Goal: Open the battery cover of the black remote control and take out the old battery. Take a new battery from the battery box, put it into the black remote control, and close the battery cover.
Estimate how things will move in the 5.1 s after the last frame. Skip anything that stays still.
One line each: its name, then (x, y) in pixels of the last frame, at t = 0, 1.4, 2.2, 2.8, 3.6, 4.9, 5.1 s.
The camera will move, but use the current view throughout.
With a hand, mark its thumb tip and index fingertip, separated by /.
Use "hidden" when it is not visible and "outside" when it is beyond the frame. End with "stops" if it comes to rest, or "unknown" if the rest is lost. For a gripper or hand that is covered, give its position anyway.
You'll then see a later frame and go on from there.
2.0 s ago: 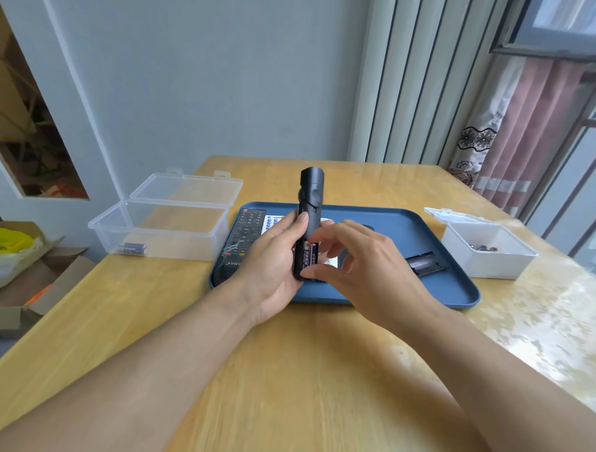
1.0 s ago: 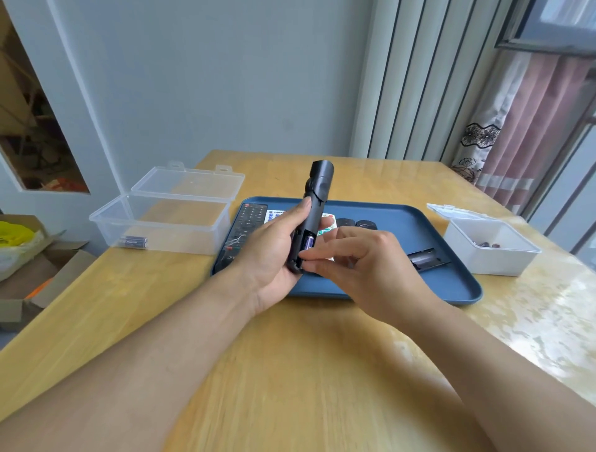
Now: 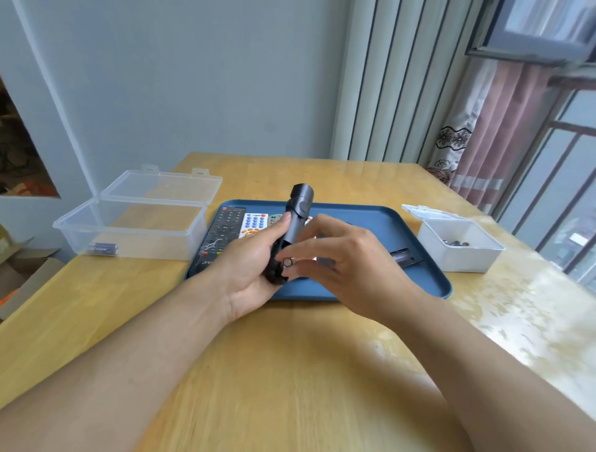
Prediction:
slim black remote control: (292, 231) (293, 241) (303, 254) (301, 291) hidden (312, 252) (309, 211)
purple and silver AAA battery: (104, 247) (104, 247) (104, 247) (104, 247) hidden (342, 201) (337, 205)
clear plastic lidded box: (138, 226) (138, 226) (138, 226) (138, 226) (156, 233) (136, 214) (136, 214)
left hand: (293, 215)/(316, 223) (291, 227)/(304, 227) (303, 260)/(296, 260) (175, 193)/(167, 170) (36, 234)/(44, 216) (329, 268)/(294, 206) (315, 231)/(294, 193)
right hand: (293, 263)/(283, 254) (337, 267)/(330, 230) (308, 296)/(298, 280) (252, 222)/(250, 228) (105, 238)/(102, 244) (344, 203)/(338, 193) (345, 193)/(339, 186)

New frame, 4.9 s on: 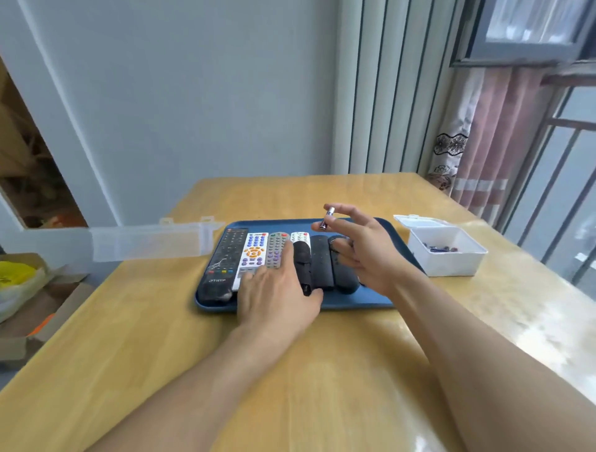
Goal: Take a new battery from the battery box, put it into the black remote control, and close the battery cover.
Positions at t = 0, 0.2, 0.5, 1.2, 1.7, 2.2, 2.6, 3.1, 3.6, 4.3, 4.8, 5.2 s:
slim black remote control: (303, 266) (296, 231) (296, 219) (293, 233) (280, 231) (255, 225) (263, 231) (259, 232) (255, 230) (266, 233) (260, 236) (253, 233)
black battery cover: (351, 269) (351, 269) (351, 269) (351, 269) (351, 269) (351, 269) (351, 269) (351, 269) (351, 269) (363, 270) (369, 270) (365, 225)
purple and silver AAA battery: (327, 219) (320, 223) (304, 230) (290, 264) (285, 261) (279, 248) (289, 254) (290, 252) (285, 252) (293, 261) (288, 257) (270, 246)
purple and silver AAA battery: hidden hidden hidden hidden hidden (323, 228) (305, 234) (294, 241) (285, 244) (295, 254) (290, 252) (275, 242)
left hand: (320, 279)/(286, 226) (304, 248)/(284, 215) (312, 246)/(301, 230) (291, 238)/(306, 239) (284, 238)/(296, 237) (269, 230)/(271, 226) (283, 238)/(285, 234) (284, 236)/(283, 235) (282, 237)/(277, 231) (292, 247)/(290, 236) (289, 241)/(277, 232) (295, 249)/(272, 225)
right hand: (329, 220)/(325, 212) (327, 212)/(323, 206) (312, 225)/(314, 218) (292, 254)/(299, 236) (302, 235)/(312, 234) (319, 233)/(315, 217) (295, 245)/(308, 238) (297, 246)/(294, 234) (297, 251)/(294, 244) (298, 254)/(311, 248) (395, 268)/(366, 259) (368, 232)/(373, 232)

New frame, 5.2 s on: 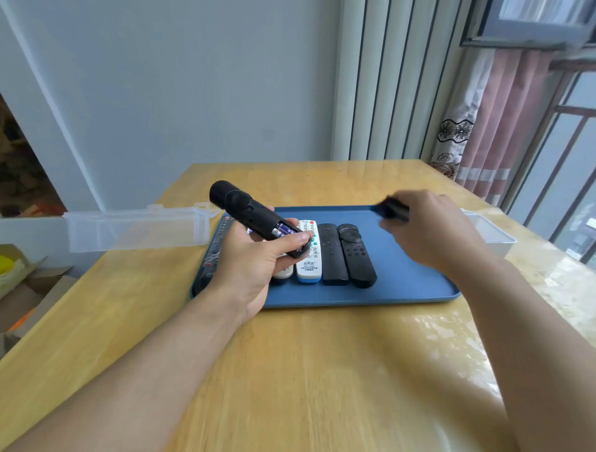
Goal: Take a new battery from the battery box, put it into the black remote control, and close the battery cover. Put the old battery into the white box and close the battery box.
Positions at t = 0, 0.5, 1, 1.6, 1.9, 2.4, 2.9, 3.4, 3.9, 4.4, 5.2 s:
slim black remote control: (260, 219) (260, 216) (275, 214) (265, 215) (267, 214) (305, 215) (387, 227) (375, 248) stops
black battery cover: (393, 210) (329, 211) (305, 232) (286, 221) (287, 221) (325, 223) hidden hidden hidden hidden hidden
purple and silver AAA battery: (280, 234) (293, 239) hidden hidden hidden hidden hidden hidden hidden hidden hidden
white lidded box: (490, 236) (490, 236) (490, 236) (490, 236) (490, 236) (490, 236) (490, 236) (490, 236) (490, 236) (476, 239) (472, 239)
left hand: (309, 238)/(279, 210) (285, 216)/(287, 209) (297, 215)/(305, 217) (277, 212)/(217, 184) (276, 211)/(226, 182) (290, 215)/(260, 179) (329, 264)/(326, 233) (333, 272)/(333, 240) (372, 279)/(371, 242) (484, 252)/(406, 191) (473, 250)/(461, 215)
right hand: (386, 219)/(392, 220) (334, 207)/(331, 187) (310, 231)/(317, 224) (314, 230)/(306, 232) (317, 230)/(307, 232) (325, 219)/(317, 214) (402, 245)/(395, 244) (401, 271)/(388, 267) (449, 178)/(441, 163) (481, 209)/(473, 206) (497, 217)/(489, 206)

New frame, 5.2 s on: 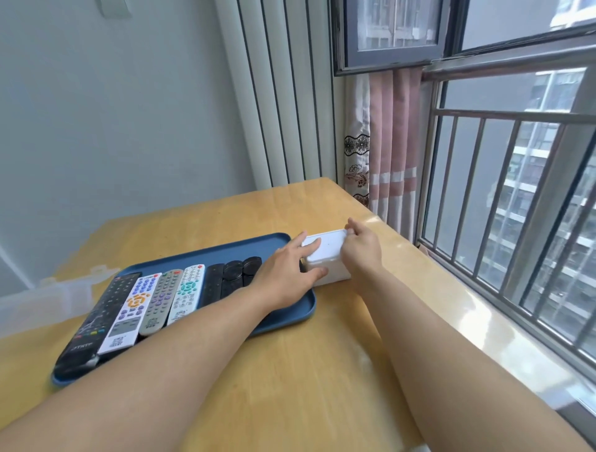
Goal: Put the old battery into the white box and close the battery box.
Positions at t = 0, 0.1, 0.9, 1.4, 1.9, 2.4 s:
clear plastic lidded box: (45, 306) (45, 306) (77, 301) (85, 305) (79, 306) (78, 321)
left hand: (327, 267)/(320, 236) (326, 267)/(319, 236) (51, 274)/(47, 264) outside outside (7, 371)/outside
right hand: (352, 231)/(351, 220) (350, 232)/(354, 226) (171, 237)/(166, 237) (62, 238)/(74, 261) (47, 276)/(7, 275) (36, 345)/(3, 328)

